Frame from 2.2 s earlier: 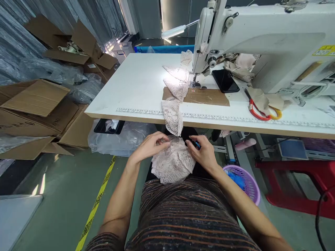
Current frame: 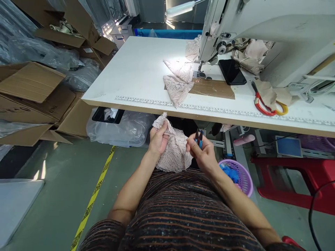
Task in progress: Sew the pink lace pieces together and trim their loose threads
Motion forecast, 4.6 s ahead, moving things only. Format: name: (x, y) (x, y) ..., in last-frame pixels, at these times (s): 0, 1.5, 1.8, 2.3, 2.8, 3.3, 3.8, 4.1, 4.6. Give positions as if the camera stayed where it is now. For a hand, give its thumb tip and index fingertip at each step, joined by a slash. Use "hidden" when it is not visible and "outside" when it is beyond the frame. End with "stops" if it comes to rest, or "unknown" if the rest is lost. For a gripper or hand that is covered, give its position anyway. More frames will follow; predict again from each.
blue thread snips: (199, 139) (208, 129) (188, 123) (187, 149) (180, 137) (177, 144) (187, 131) (202, 132) (186, 141)
pink lace piece: (165, 132) (171, 139) (174, 140) (168, 155) (170, 151) (169, 151) (170, 153) (170, 153) hidden
pink lace piece: (177, 91) (177, 91) (177, 91) (177, 91) (177, 91) (177, 91) (174, 106) (170, 113) (168, 145)
pink lace piece: (180, 70) (180, 70) (180, 70) (180, 70) (180, 70) (180, 70) (180, 70) (176, 85) (172, 100)
left hand: (169, 121)/(166, 121) (174, 131)/(175, 133) (176, 136)/(174, 143) (176, 146)/(173, 147) (173, 144)/(173, 144) (173, 144)/(173, 146) (177, 128)/(176, 127) (176, 136)/(174, 141) (174, 161)/(171, 168)
right hand: (189, 139)/(190, 144) (195, 129)/(197, 133) (176, 125)/(179, 130) (175, 152)/(174, 155) (178, 131)/(175, 142) (178, 140)/(176, 151) (188, 130)/(182, 137) (193, 128)/(191, 133) (178, 141)/(177, 143)

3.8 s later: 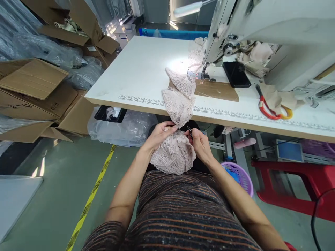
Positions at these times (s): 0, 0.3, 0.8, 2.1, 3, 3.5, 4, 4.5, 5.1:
blue thread snips: (190, 132) (205, 134) (189, 143) (183, 128) (202, 134) (200, 145) (172, 158) (183, 136) (184, 140)
pink lace piece: (178, 107) (174, 114) (171, 146) (176, 145) (176, 147) (174, 149) (163, 158) (167, 153) (170, 153)
pink lace piece: (181, 82) (181, 86) (175, 101) stops
left hand: (180, 129)/(179, 128) (179, 137)/(177, 142) (177, 162)/(173, 169) (179, 128)/(178, 132) (164, 121)/(170, 125) (154, 136)/(159, 133) (164, 129)/(160, 117) (171, 129)/(169, 122) (174, 149)/(173, 139)
right hand: (192, 131)/(184, 139) (197, 130)/(194, 134) (180, 142)/(180, 144) (184, 125)/(181, 136) (190, 136)/(189, 139) (187, 145)/(187, 150) (159, 163)/(154, 164) (171, 136)/(175, 136) (175, 140)/(178, 144)

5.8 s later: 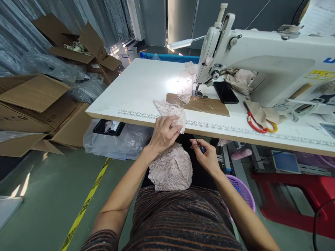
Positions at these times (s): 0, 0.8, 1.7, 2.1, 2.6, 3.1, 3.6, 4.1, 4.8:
blue thread snips: (200, 146) (185, 176) (174, 158) (179, 152) (188, 140) (192, 137) (189, 148) (186, 185) (175, 149)
pink lace piece: (172, 114) (169, 166) (170, 166) (171, 165) (172, 167) (172, 167) (172, 167) hidden hidden
pink lace piece: (185, 89) (185, 89) (185, 89) (185, 89) (172, 125) (172, 124) (172, 129) (169, 174) (170, 170)
pink lace piece: hidden (181, 102) (181, 102) (181, 102) (181, 102) (181, 102) (181, 102) (177, 128) (178, 124)
left hand: (179, 133)/(181, 130) (171, 165)/(176, 165) (170, 160)/(170, 161) (169, 157)/(168, 160) (172, 133)/(170, 138) (170, 155)/(170, 159) (139, 139)/(135, 134) (177, 154)/(177, 159) (173, 153)/(173, 154)
right hand: (192, 143)/(189, 144) (175, 178)/(170, 179) (175, 155)/(175, 167) (178, 149)/(178, 157) (180, 138)/(180, 144) (183, 135)/(186, 143) (178, 147)/(182, 155) (175, 192)/(175, 198) (176, 147)/(177, 159)

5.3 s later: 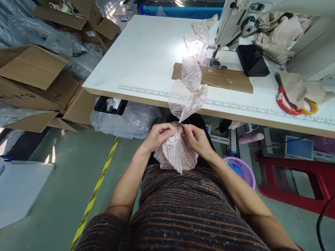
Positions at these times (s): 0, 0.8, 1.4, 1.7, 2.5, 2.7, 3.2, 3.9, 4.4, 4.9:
blue thread snips: (183, 128) (187, 139) (209, 140) (212, 138) (185, 133) (189, 134) (190, 134) (185, 143) (186, 141) (186, 131)
left hand: (177, 133)/(176, 136) (169, 123)/(173, 127) (163, 138)/(163, 134) (163, 137)/(162, 129) (168, 125)/(176, 134) (178, 140)/(176, 135) (176, 139)/(170, 137) (174, 137)/(171, 135) (173, 135)/(167, 134) (173, 133)/(165, 128)
right hand: (183, 127)/(180, 137) (178, 140)/(179, 140) (198, 140)/(198, 141) (201, 138)/(202, 139) (173, 137)/(173, 141) (176, 136)/(179, 139) (176, 140)/(181, 141) (186, 138)/(182, 141) (181, 139)/(182, 142) (175, 134)/(179, 133)

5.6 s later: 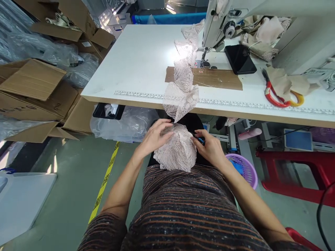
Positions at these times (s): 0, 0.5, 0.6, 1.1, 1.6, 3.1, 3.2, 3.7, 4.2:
blue thread snips: (199, 139) (188, 137) (187, 136) (188, 131) (187, 150) (189, 137) (198, 128) (190, 143) (182, 143)
pink lace piece: (176, 148) (172, 142) (171, 142) (175, 149) hidden hidden hidden hidden hidden
pink lace piece: (180, 101) (180, 101) (180, 101) (179, 103) (174, 157) (172, 146) (174, 146) hidden hidden
pink lace piece: (183, 75) (183, 75) (183, 75) (183, 75) (183, 75) (183, 75) (183, 75) (169, 134) (167, 153)
left hand: (175, 138)/(175, 129) (183, 156)/(183, 128) (183, 156)/(181, 128) (177, 126)/(177, 127) (175, 147)/(175, 141) (173, 141)/(173, 143) (174, 141)/(173, 143) (162, 128)/(164, 125) (177, 143)/(175, 144)
right hand: (193, 139)/(193, 136) (181, 136)/(185, 139) (180, 137)/(184, 140) (181, 133)/(182, 133) (175, 151)/(176, 155) (180, 133)/(184, 139) (186, 125)/(188, 127) (176, 143)/(181, 152) (180, 148)/(177, 153)

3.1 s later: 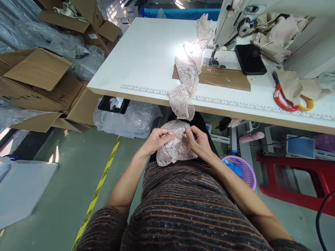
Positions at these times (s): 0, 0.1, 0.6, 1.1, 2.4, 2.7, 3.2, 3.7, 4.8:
blue thread snips: (193, 135) (202, 127) (193, 142) (185, 140) (177, 133) (178, 131) (209, 133) (204, 143) (191, 142)
pink lace piece: (181, 103) (181, 103) (173, 131) (170, 150) (169, 148) (169, 147) (182, 144) (178, 145) (172, 152)
left hand: (177, 138)/(176, 141) (177, 138)/(176, 141) (167, 125)/(169, 122) (181, 140)/(178, 141) (175, 135)/(175, 139) (176, 135)/(176, 138) (165, 128)/(170, 133) (165, 139)/(168, 140) (160, 128)/(178, 132)
right hand: (184, 131)/(187, 137) (190, 124)/(191, 126) (180, 140)/(184, 150) (183, 145)/(179, 151) (178, 132)/(180, 142) (177, 130)/(180, 140) (195, 136)/(197, 140) (189, 148)/(189, 151) (174, 146)/(171, 147)

